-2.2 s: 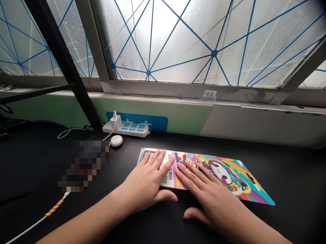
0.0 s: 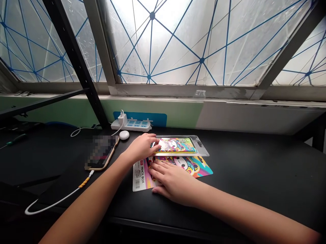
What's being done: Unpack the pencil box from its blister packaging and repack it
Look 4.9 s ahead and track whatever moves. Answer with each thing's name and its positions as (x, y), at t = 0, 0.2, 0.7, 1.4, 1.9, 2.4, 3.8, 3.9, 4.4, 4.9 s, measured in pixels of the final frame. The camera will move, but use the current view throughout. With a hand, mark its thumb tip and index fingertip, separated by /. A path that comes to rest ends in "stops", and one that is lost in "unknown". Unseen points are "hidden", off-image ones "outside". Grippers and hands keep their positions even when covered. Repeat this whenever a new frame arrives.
colorful printed backing card: (172, 169) (172, 170) (173, 174) (168, 154) stops
clear plastic blister tray: (174, 146) (173, 145) (171, 143) (168, 143) stops
green cartoon pencil box: (172, 145) (172, 145) (169, 143) (168, 144) (165, 136) (170, 174) (175, 173) (173, 173) (169, 170) (173, 172)
left hand: (160, 146)/(160, 142) (160, 147)/(160, 143) (158, 144)/(158, 140) (160, 146)/(158, 134) (156, 142)/(153, 132) (150, 187)/(150, 162) (149, 175)/(145, 165) (150, 177)/(144, 159) (151, 186)/(140, 147) (133, 184)/(146, 159)
right hand: (153, 190)/(148, 170) (157, 185)/(152, 170) (147, 188)/(150, 180) (176, 146)/(177, 139) (184, 142)/(184, 140) (199, 188)/(191, 183) (196, 164)/(195, 161) (191, 164)/(191, 161) (168, 158)/(173, 161) (199, 207)/(193, 197)

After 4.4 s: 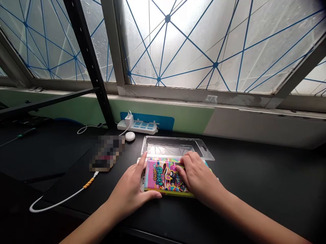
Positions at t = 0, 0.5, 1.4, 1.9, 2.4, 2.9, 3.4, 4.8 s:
colorful printed backing card: (173, 159) (173, 159) (173, 159) (173, 159) (180, 174) (191, 195) (227, 179) (213, 173)
clear plastic blister tray: (176, 148) (176, 148) (176, 148) (176, 148) (178, 146) (166, 145) (168, 151) (172, 161)
green cartoon pencil box: (177, 178) (183, 181) (188, 172) (176, 147) (177, 146) (164, 144) (167, 150) (169, 162)
left hand: (157, 192)/(148, 151) (141, 192)/(153, 164) (155, 183)/(157, 150) (160, 151)/(155, 138) (175, 153)/(173, 142) (168, 148)/(165, 142) (170, 155)/(167, 150) (174, 148)/(171, 141)
right hand: (177, 165)/(181, 168) (211, 223)/(205, 211) (223, 185)/(220, 166) (198, 154)/(194, 146) (182, 220)/(170, 177) (189, 180)/(193, 176) (216, 163)/(224, 169) (210, 159)/(214, 165)

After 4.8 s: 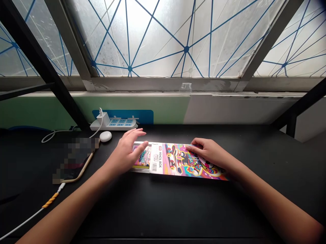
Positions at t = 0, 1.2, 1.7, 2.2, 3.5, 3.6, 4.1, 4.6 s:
colorful printed backing card: (190, 161) (166, 156) (166, 156) (166, 156) (166, 155) (166, 155) (166, 155) (162, 151)
left hand: (147, 143)/(146, 136) (146, 145)/(144, 142) (147, 145)/(145, 141) (147, 146)/(145, 141) (145, 146)/(144, 141) (145, 146)/(144, 142) (145, 146)/(144, 142) (144, 143)/(142, 140)

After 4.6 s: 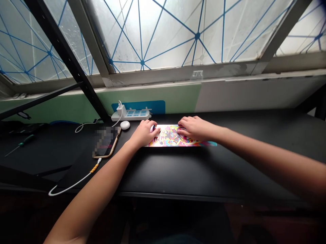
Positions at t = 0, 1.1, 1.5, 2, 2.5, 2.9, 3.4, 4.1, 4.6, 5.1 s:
colorful printed backing card: (176, 136) (166, 126) (170, 127) (174, 126) (172, 125) (176, 127) (170, 145) (177, 141) (177, 117) (184, 130)
green cartoon pencil box: hidden hidden hidden hidden hidden (176, 123) (172, 134) (177, 131) (178, 129) (181, 138)
left hand: (160, 128)/(158, 126) (155, 122)/(153, 121) (159, 121)/(158, 119) (160, 122)/(158, 119) (161, 118)/(157, 115) (165, 131)/(158, 128) (168, 144)/(167, 128) (171, 128)/(164, 118) (170, 129)/(165, 115) (177, 144)/(173, 127)
right hand: (178, 132)/(179, 128) (163, 117)/(164, 114) (162, 117)/(164, 112) (164, 124)/(166, 118) (163, 121)/(169, 115) (172, 128)/(172, 124) (179, 145)/(181, 131) (186, 134)/(192, 122) (187, 129)/(194, 114) (185, 141)/(183, 133)

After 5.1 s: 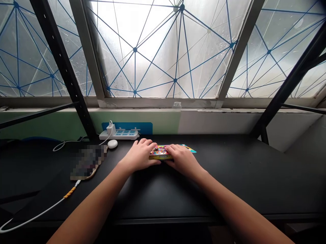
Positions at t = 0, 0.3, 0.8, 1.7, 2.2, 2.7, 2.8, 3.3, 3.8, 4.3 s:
colorful printed backing card: (166, 150) (162, 151) (170, 152) (198, 155) (224, 156) (166, 178) (163, 175) (160, 175) stops
clear plastic blister tray: hidden hidden hidden (154, 152) (153, 150) (160, 149) (160, 148) (158, 146) stops
green cartoon pencil box: (163, 157) hidden hidden (156, 152) (152, 150) (159, 149) (159, 148) (158, 147) (160, 149) (158, 151)
left hand: (160, 163)/(157, 147) (158, 163)/(154, 145) (156, 162)/(152, 142) (161, 155)/(159, 144) (156, 151)/(153, 143) (160, 151)/(161, 145) (160, 150)/(161, 146) (151, 147)/(153, 144) (152, 148)/(151, 140) (140, 157)/(145, 149)
right hand: (167, 160)/(165, 153) (165, 162)/(163, 151) (175, 167)/(169, 152) (177, 164)/(167, 151) (206, 161)/(187, 146) (133, 197)/(131, 176) (132, 192)/(131, 177) (162, 148)/(163, 150) (168, 152)/(170, 145) (183, 161)/(174, 153)

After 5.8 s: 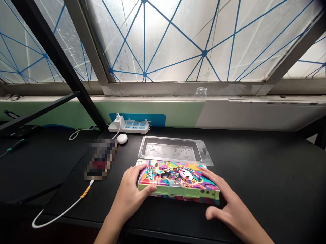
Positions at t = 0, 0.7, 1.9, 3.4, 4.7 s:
colorful printed backing card: (173, 163) (173, 163) (173, 163) (173, 163) (172, 180)
green cartoon pencil box: (177, 180) (176, 183) (172, 187) (174, 147) (170, 149)
left hand: (154, 184)/(146, 165) (151, 185)/(147, 164) (148, 195)/(144, 166) (157, 155)/(150, 139) (166, 149)/(163, 140)
right hand: (204, 197)/(202, 173) (195, 181)/(195, 173) (199, 225)/(200, 189) (195, 154)/(194, 137) (165, 203)/(160, 175)

